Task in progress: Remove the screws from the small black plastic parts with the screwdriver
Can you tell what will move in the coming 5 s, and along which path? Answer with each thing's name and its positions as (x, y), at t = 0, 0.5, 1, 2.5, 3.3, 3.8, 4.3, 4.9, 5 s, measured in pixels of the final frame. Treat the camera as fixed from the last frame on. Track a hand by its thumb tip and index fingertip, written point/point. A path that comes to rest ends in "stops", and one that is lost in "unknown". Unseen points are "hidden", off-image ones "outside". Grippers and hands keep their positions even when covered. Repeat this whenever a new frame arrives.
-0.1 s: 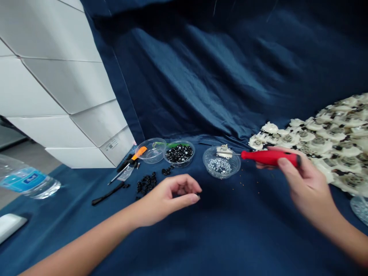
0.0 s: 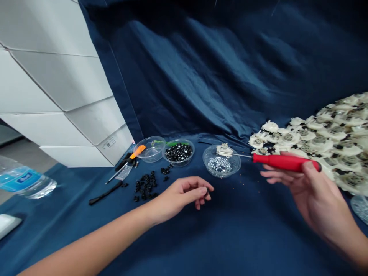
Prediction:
red-handled screwdriver: (269, 160) (240, 155) (271, 155) (259, 187) stops
left hand: (210, 190)/(212, 193) (214, 195)/(216, 195) (214, 195)/(216, 196) (207, 184)/(210, 184) (208, 185)/(209, 185) (212, 200)/(215, 197) stops
right hand: (298, 162)/(276, 155) (253, 152)/(245, 150) (300, 143)/(277, 153) (285, 176)/(266, 179) (284, 178)/(264, 180) (283, 177)/(264, 180) (284, 176)/(263, 180) (283, 177)/(263, 181) (279, 178)/(262, 186)

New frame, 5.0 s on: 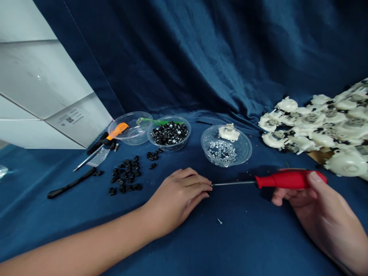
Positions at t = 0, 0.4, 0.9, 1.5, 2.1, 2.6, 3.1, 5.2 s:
red-handled screwdriver: (271, 181) (272, 179) (270, 178) (269, 179) (266, 181) (265, 182) (263, 180) (260, 181)
small black plastic part: (210, 186) (206, 181) (202, 176) (203, 178) (200, 173) stops
small silver screw: (213, 186) (211, 181) (207, 178) (207, 177) (203, 174) (203, 173) stops
left hand: (209, 195)/(216, 192) (206, 184)/(210, 180) (205, 179)/(205, 175) (204, 181)/(209, 178) (201, 176)/(206, 174) (200, 175)/(205, 172) stops
right hand: (309, 173)/(279, 181) (313, 171)/(280, 176) (318, 173)/(282, 167) (315, 174)/(280, 168) unknown

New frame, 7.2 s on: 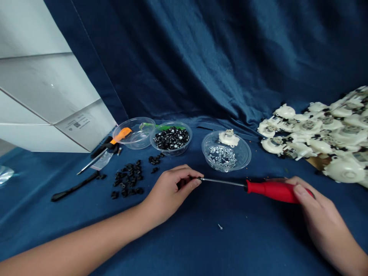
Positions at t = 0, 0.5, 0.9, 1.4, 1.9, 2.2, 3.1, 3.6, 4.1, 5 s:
left hand: (200, 179)/(206, 178) (199, 179)/(206, 178) (200, 180)/(207, 179) (201, 182)/(207, 180) (200, 181)/(207, 180) (200, 181)/(207, 180) (200, 180)/(207, 180) (201, 183)/(208, 181) (201, 183)/(208, 182) (201, 186)/(209, 186)
right hand: (290, 188)/(280, 188) (294, 192)/(286, 186) (292, 193)/(288, 187) (294, 188)/(287, 190) (294, 189)/(283, 191) (296, 192)/(285, 199) (292, 192)/(286, 199) (291, 189)/(283, 196) (291, 191)/(287, 189) (292, 193)/(292, 214)

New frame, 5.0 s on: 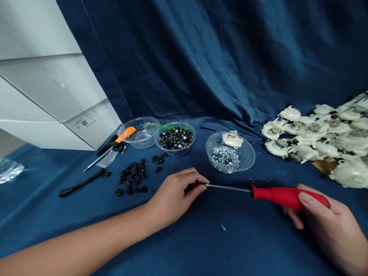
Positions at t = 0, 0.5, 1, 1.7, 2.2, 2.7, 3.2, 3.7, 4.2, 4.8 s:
red-handled screwdriver: (269, 194) (272, 191) (274, 194) (303, 227) (293, 217) (290, 215) (295, 208) (293, 210) (293, 211) (290, 209)
small silver screw: (223, 228) (223, 228) (223, 228) (223, 228) (223, 228) (223, 228) (230, 218) (228, 221) (226, 224) (223, 218)
left hand: (204, 186)/(212, 186) (205, 184)/(212, 184) (207, 203)/(219, 198) (168, 147)/(158, 152) (162, 170)/(158, 171) (219, 196)/(217, 211) (235, 240)/(235, 225) (230, 228)/(227, 237) (227, 231)/(219, 242) (225, 223)/(216, 237)
right hand: (298, 196)/(297, 217) (298, 198)/(293, 188) (307, 181)/(291, 209) (335, 188)/(308, 203) (328, 191)/(301, 201) (326, 189)/(297, 199) (333, 183)/(306, 191) (329, 182)/(304, 192) (330, 181)/(303, 194) (326, 184)/(303, 194)

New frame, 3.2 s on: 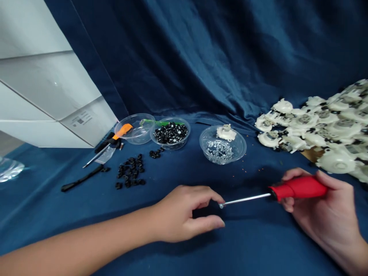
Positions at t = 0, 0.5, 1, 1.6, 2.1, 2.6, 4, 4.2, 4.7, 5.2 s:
red-handled screwdriver: (279, 192) (277, 195) (276, 195) (274, 193) (274, 189) (278, 183) stops
small black plastic part: hidden hidden hidden hidden hidden (210, 210) (206, 185) (205, 188) stops
small silver screw: (221, 205) (220, 208) (218, 211) (216, 206) (215, 200) (220, 188) (220, 189) (219, 189) (217, 188) (217, 187)
left hand: (224, 222)/(225, 210) (219, 212)/(217, 220) (217, 215)/(210, 225) (216, 209)/(207, 221) (210, 212)/(215, 201) (201, 205)/(214, 192) (210, 191)/(216, 185) (211, 192)/(214, 189) (208, 196)/(207, 191) (207, 193)/(207, 188)
right hand: (312, 169)/(289, 177) (308, 168)/(287, 178) (308, 166)/(285, 180) (304, 169)/(285, 179) (302, 168)/(284, 176) (308, 166)/(289, 171) (307, 165)/(288, 171) stops

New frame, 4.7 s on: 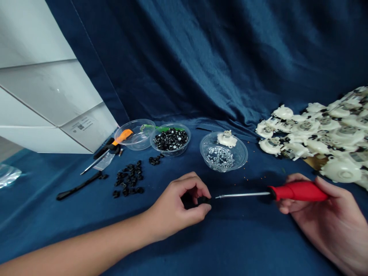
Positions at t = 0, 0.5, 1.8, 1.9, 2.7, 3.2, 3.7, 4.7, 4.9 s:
red-handled screwdriver: (280, 193) (280, 192) (274, 192) (274, 191) (268, 189) (265, 187) (266, 188) (265, 187) (263, 187)
small black plastic part: (204, 201) (205, 198) (208, 195) (208, 195) (205, 192) (204, 188) stops
small silver screw: (219, 197) (219, 196) (214, 193) (213, 193) (210, 190) (209, 187) stops
left hand: (209, 207)/(209, 201) (209, 203)/(208, 198) (215, 202)/(207, 197) (215, 202)/(207, 197) (211, 197)/(205, 195) (210, 194)/(203, 191) (209, 195)/(204, 192) (208, 195)/(202, 192) (207, 194)/(201, 192)
right hand: (311, 175)/(290, 182) (310, 175)/(289, 181) (307, 174)/(286, 182) (307, 174)/(285, 181) (305, 178)/(288, 178) (302, 178)/(284, 174) (302, 181)/(289, 177) (297, 179)/(288, 178) (297, 181)/(288, 175)

